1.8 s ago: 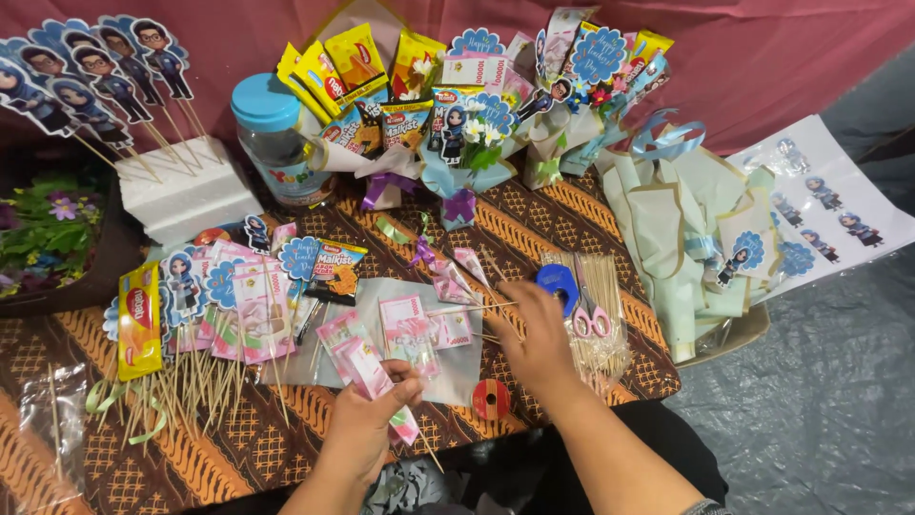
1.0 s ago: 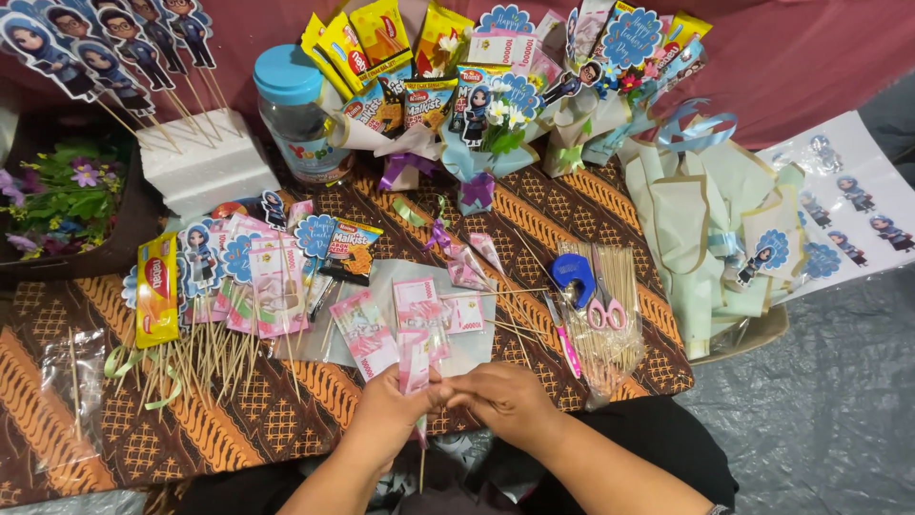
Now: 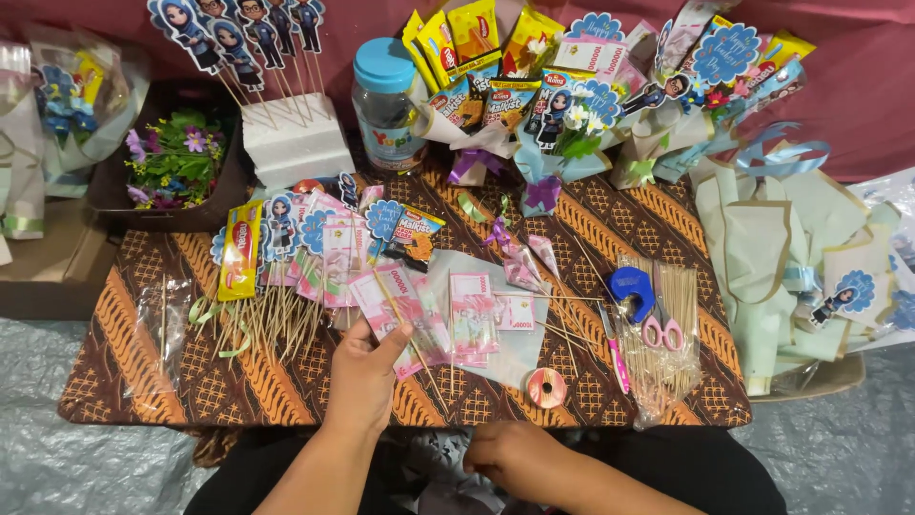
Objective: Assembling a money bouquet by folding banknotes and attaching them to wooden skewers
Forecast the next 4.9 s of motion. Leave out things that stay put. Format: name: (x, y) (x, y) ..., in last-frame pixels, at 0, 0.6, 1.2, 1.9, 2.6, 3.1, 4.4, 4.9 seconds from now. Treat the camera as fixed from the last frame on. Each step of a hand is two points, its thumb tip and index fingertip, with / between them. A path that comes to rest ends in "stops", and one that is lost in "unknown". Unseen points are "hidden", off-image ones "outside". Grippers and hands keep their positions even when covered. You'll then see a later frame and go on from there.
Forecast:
pink banknote on a skewer: (395, 320) (401, 329) (404, 330) (496, 380) (535, 379) (475, 302) (435, 297) (475, 288)
left hand: (410, 327)/(402, 305) (420, 338)/(409, 316) (419, 332)/(413, 312) (500, 380)/(503, 369) (530, 413)/(526, 403) (498, 348)/(486, 341) (441, 316)/(428, 297) (320, 315)/(311, 301)
right hand: (481, 468)/(466, 472) (466, 477)/(479, 485) (480, 488)/(486, 485) (506, 382)/(500, 363) (556, 341)/(556, 350) (497, 394)/(500, 406) (484, 405)/(494, 415) (503, 369)/(510, 390)

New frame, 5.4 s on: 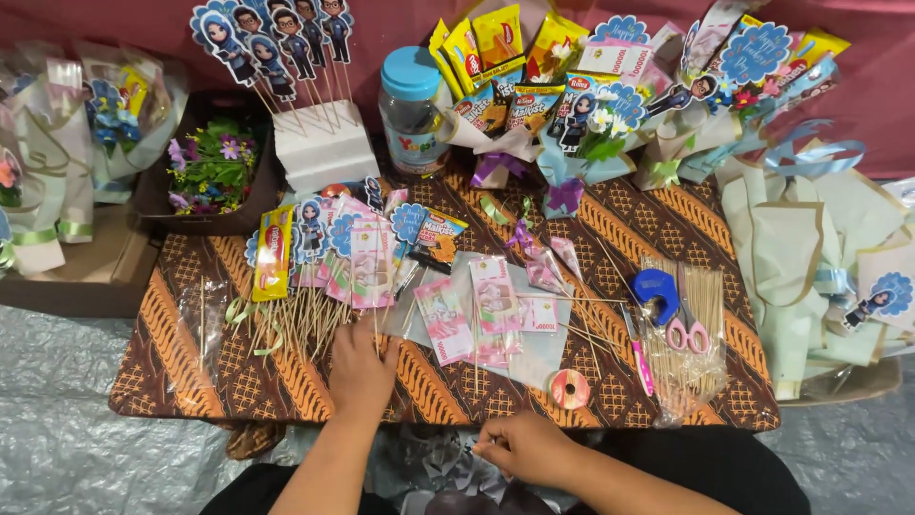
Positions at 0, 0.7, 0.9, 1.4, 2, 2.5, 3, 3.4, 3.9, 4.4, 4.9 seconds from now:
pink banknote on a skewer: (495, 293) (495, 293) (495, 293) (495, 293) (495, 293) (494, 291) (534, 248) (516, 256) (521, 254) (511, 272) (505, 273)
pink banknote in a clear sleeve: (445, 320) (453, 312) (453, 311) (424, 293) (420, 406) (436, 428) (456, 419) (447, 401) (511, 341) stops
wooden skewer: hidden hidden hidden hidden hidden (443, 346) (452, 332) (457, 323) (479, 314) (500, 305) (446, 329)
left hand: (399, 340)/(369, 319) (456, 362)/(450, 333) (450, 355)/(447, 347) (412, 330)/(410, 324) (408, 336)/(419, 340) (461, 362)/(472, 381) (478, 375)/(479, 370) (465, 335)/(470, 350) (480, 278)/(485, 278) (523, 343)/(521, 332) (474, 348)/(467, 333)
right hand: (476, 450)/(487, 457) (470, 392)/(495, 385) (488, 379)/(501, 381) (502, 360)/(493, 373) (496, 397)/(488, 417) (497, 363)/(514, 355) (573, 321)/(577, 324) (570, 329)/(572, 327) (562, 330)/(565, 330) (535, 346)/(534, 343) (582, 317)/(578, 314)

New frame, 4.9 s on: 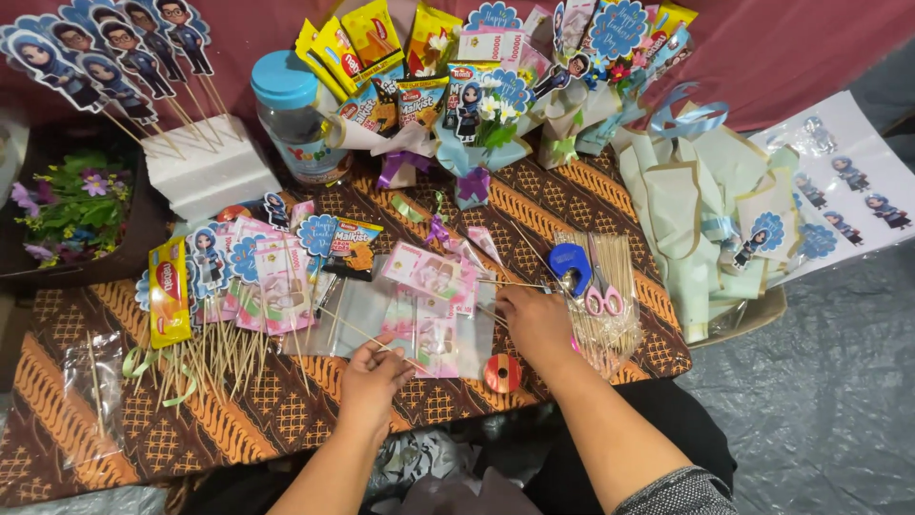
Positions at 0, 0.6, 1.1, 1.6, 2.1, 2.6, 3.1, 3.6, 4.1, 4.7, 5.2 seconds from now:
pink banknote in a clear sleeve: (284, 282) (284, 282) (284, 282) (284, 282) (284, 282) (284, 282) (268, 279) (341, 287) (392, 279) (384, 286) (379, 291)
pink banknote in a clear sleeve: hidden hidden hidden hidden hidden hidden hidden (384, 251) (444, 280) (507, 278) (461, 304)
wooden skewer: (370, 339) (486, 313) hidden hidden hidden hidden hidden hidden hidden hidden hidden
wooden skewer: hidden hidden hidden hidden hidden hidden hidden (366, 310) (405, 304) (391, 305) (381, 313)
cartoon figure topper: (276, 209) (276, 209) (276, 209) (276, 209) (264, 185) (185, 245) stops
left hand: (401, 353)/(393, 338) (420, 375)/(411, 348) (282, 354)/(285, 354) (282, 332)/(284, 332) (284, 288)/(289, 280) (200, 336)/(143, 339) (285, 360)/(288, 365) (412, 372)/(416, 380) (425, 322)/(421, 319) (399, 313)/(358, 311) (443, 349)/(442, 354)
right hand: (504, 302)/(500, 300) (521, 330)/(520, 340) (575, 341)/(563, 348) (516, 326)/(520, 310) (487, 334)/(485, 327) (484, 354)/(481, 345) (471, 358)/(467, 351) (428, 408)/(421, 379) (448, 361)/(436, 351) (509, 295)/(506, 290) (450, 361)/(450, 349)

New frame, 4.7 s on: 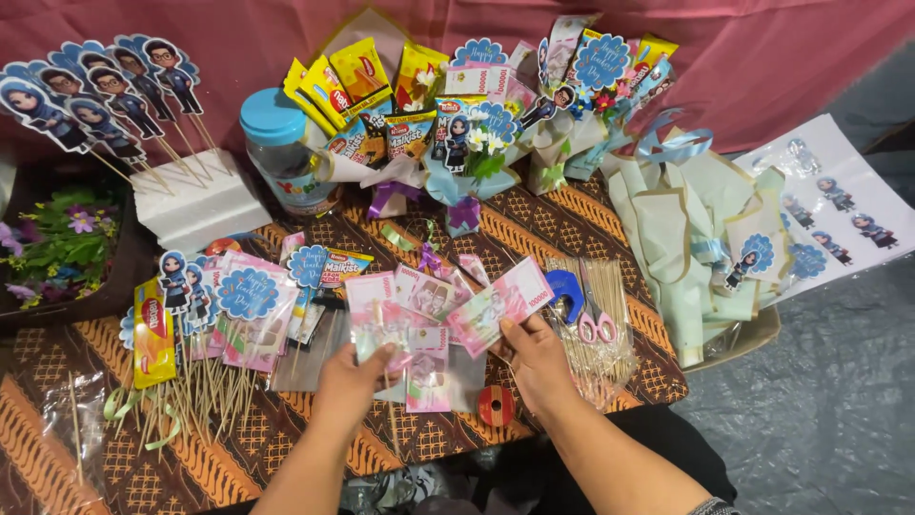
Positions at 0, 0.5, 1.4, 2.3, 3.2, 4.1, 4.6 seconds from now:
pink banknote in a clear sleeve: (376, 318) (371, 324) (371, 322) (404, 334) (418, 330) (426, 386) (398, 329)
pink banknote in a clear sleeve: (500, 306) (454, 334) (439, 327) (449, 354) stops
wooden skewer: (383, 336) (373, 347) (370, 354) (417, 361) (432, 359) (474, 379) (448, 368)
left hand: (391, 346)/(350, 343) (436, 382)/(435, 386) (379, 396)/(363, 406) (431, 412)/(409, 358) (442, 385)/(435, 355) (437, 441)/(434, 396) (411, 366)/(385, 332)
right hand: (502, 324)/(499, 319) (444, 393)/(444, 379) (469, 346)/(457, 336) (440, 412)/(443, 422) (449, 409)/(457, 424) (454, 394)/(447, 375) (465, 390)/(450, 398)

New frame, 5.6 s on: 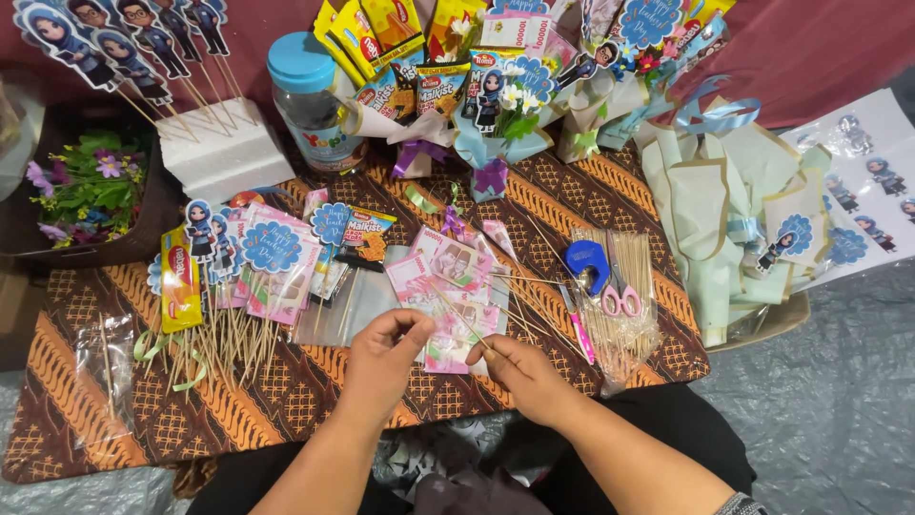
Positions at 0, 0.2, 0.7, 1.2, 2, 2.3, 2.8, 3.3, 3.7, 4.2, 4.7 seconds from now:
pink banknote in a clear sleeve: hidden hidden hidden hidden hidden hidden hidden hidden hidden (287, 264) (259, 250)
wooden skewer: (466, 328) (455, 336) (461, 337) (526, 270) hidden hidden hidden hidden hidden hidden hidden
blue scalloped greeting topper: (272, 248) (272, 248) (272, 248) (272, 248) (272, 248) (272, 248) (274, 200) (187, 229) (183, 238) stops
blue scalloped greeting topper: hidden hidden hidden hidden hidden hidden (270, 243) (270, 243) (270, 243) (200, 241) (203, 243)
left hand: (431, 324)/(431, 327) (431, 329)/(424, 326) (423, 329)/(417, 327) (464, 380)/(464, 368) (423, 404)/(424, 369) (322, 326)/(308, 313) (242, 322)/(240, 315) (230, 343)/(163, 337) (269, 323)/(269, 319) (247, 318)/(225, 309) (269, 322)/(271, 314)
right hand: (487, 353)/(471, 365) (479, 364)/(464, 376) (497, 354)/(486, 343) (465, 363)/(467, 342) (434, 399)/(427, 391) (442, 391)/(434, 385) (443, 404)/(436, 402) (426, 434)/(450, 435) (448, 451)/(435, 457) (457, 449)/(436, 459) (461, 474)/(475, 454)

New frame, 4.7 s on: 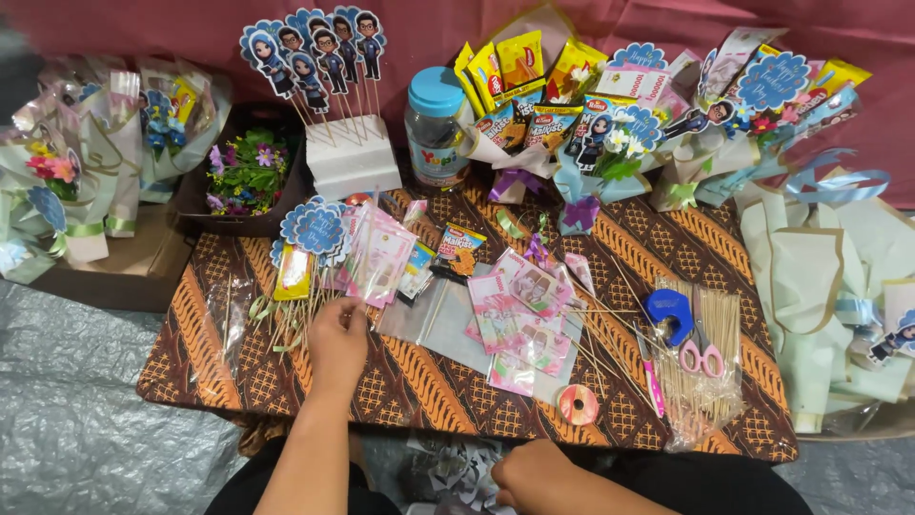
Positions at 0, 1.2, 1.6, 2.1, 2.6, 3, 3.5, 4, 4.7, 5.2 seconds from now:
pink banknote in a clear sleeve: (362, 246) (495, 344) (503, 354) (489, 300) (483, 305) stops
wooden skewer: (356, 279) (525, 405) (580, 396) (530, 343) (535, 353) (542, 356) (538, 363) (578, 341) hidden hidden
left hand: (360, 310)/(361, 304) (504, 391)/(502, 368) (512, 405)/(506, 366) (491, 343)/(489, 301) (544, 364)/(540, 367) (536, 357)/(534, 370) (512, 334)/(512, 331) (520, 346)/(521, 347) (523, 398)/(541, 397) (365, 316)/(344, 305)
right hand: (502, 500)/(519, 484) (527, 415)/(533, 445) (578, 378)/(567, 407) (544, 387)/(534, 409) (547, 392)/(553, 413) (555, 374)/(562, 380) (548, 385)/(545, 398) (598, 350)/(598, 350) (557, 390)/(549, 393) (528, 416)/(528, 388)

